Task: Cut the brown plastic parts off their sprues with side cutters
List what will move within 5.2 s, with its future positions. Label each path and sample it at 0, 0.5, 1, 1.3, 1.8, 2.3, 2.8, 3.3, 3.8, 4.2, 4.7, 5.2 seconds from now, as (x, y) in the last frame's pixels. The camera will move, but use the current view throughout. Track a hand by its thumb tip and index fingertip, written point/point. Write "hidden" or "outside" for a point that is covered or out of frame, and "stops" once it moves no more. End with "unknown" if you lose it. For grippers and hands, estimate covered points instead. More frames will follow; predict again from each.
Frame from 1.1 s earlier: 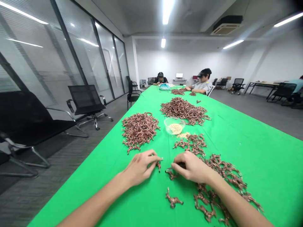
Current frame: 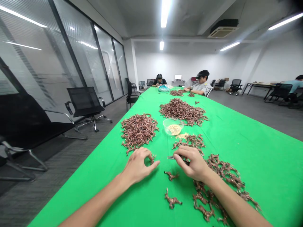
side cutters with black handles: (178, 158) (186, 149) (186, 150) (185, 150) (177, 157) (172, 161) (171, 162) (170, 162) (169, 163) (170, 160) (172, 159) (173, 163)
brown plastic animal-shaped part: (152, 158) (149, 158) (152, 152) (153, 154) (158, 151) (161, 157) (162, 157) (162, 157) (160, 157) (158, 156) (161, 156) (163, 159)
left hand: (158, 162)/(153, 163) (153, 158)/(152, 160) (156, 151)/(155, 148) (156, 153)/(156, 151) (159, 156)/(162, 151) (164, 163)/(165, 157) (165, 163)/(166, 157) (165, 162)/(165, 156) (166, 163)/(165, 158) (164, 160)/(162, 154) (164, 160)/(166, 156) (164, 163)/(168, 160)
right hand: (175, 156)/(174, 160) (185, 148)/(181, 150) (186, 149)/(182, 151) (186, 149)/(181, 150) (176, 154)/(178, 163) (172, 158)/(173, 169) (170, 159)/(175, 169) (170, 159)/(172, 170) (170, 160)/(173, 172) (170, 157)/(173, 169) (171, 158)/(171, 161) (172, 161)/(174, 164)

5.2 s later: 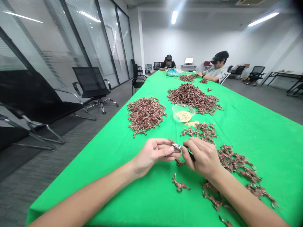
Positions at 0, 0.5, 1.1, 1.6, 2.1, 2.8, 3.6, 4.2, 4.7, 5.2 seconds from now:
side cutters with black handles: (184, 149) (183, 147) (183, 147) (182, 147) (182, 147) (186, 144) (199, 135) (194, 137) (192, 140) (187, 142)
brown plastic animal-shaped part: (173, 145) (174, 146) (171, 145) (172, 146) (170, 144) (148, 106) hidden hidden hidden hidden
brown plastic animal-shaped part: (179, 163) (179, 163) (179, 163) (179, 163) (179, 163) (179, 163) (180, 162) (175, 158) (173, 144) (171, 141)
left hand: (175, 149)/(178, 146) (175, 151)/(175, 143) (175, 149)/(174, 144) (176, 151)/(175, 144) (175, 150)/(172, 141) (157, 109)/(153, 105) (181, 169)/(181, 161) (177, 161)/(178, 159) (178, 147)/(180, 146) (175, 141)/(176, 140)
right hand: (183, 147)/(184, 151) (181, 146)/(182, 150) (182, 144)/(183, 152) (182, 145)/(187, 156) (181, 144)/(188, 155) (184, 140)/(190, 152) (197, 132)/(197, 143) (192, 134)/(191, 143) (189, 136)/(189, 145) (184, 141)/(185, 148)

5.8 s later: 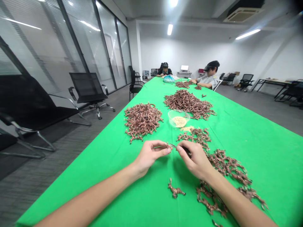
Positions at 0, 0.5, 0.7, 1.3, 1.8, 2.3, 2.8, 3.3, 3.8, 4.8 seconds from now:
right hand: (178, 148)/(178, 154) (177, 149)/(178, 155) (177, 149)/(177, 155) (177, 148)/(177, 154) (177, 149)/(177, 156) (176, 150)/(177, 156) (176, 150)/(179, 158) (176, 150)/(179, 157) (176, 150)/(179, 157) (176, 149)/(185, 161)

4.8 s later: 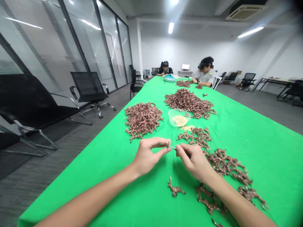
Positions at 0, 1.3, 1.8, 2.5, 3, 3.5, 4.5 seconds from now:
left hand: (171, 150)/(172, 145) (172, 147)/(175, 146) (171, 146)/(175, 146) (169, 149)/(172, 146) (167, 143)/(169, 143) (170, 147)/(174, 144) (170, 147)/(177, 147)
right hand: (176, 148)/(185, 160) (180, 148)/(178, 152) (179, 150)/(178, 153) (176, 147)/(179, 163) (179, 146)/(179, 153) (179, 148)/(179, 150) (181, 148)/(180, 149)

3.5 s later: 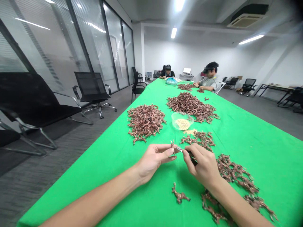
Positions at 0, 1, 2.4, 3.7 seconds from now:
side cutters with black handles: (187, 153) (188, 154) (185, 159) (188, 157)
brown plastic animal-shaped part: (174, 149) (175, 153) (174, 151) (175, 156)
left hand: (176, 150)/(180, 148) (177, 151)/(183, 151) (177, 156)/(180, 152) (177, 152)/(182, 154)
right hand: (184, 152)/(184, 153) (187, 152)/(186, 153) (183, 152)/(188, 170) (185, 155)/(187, 155)

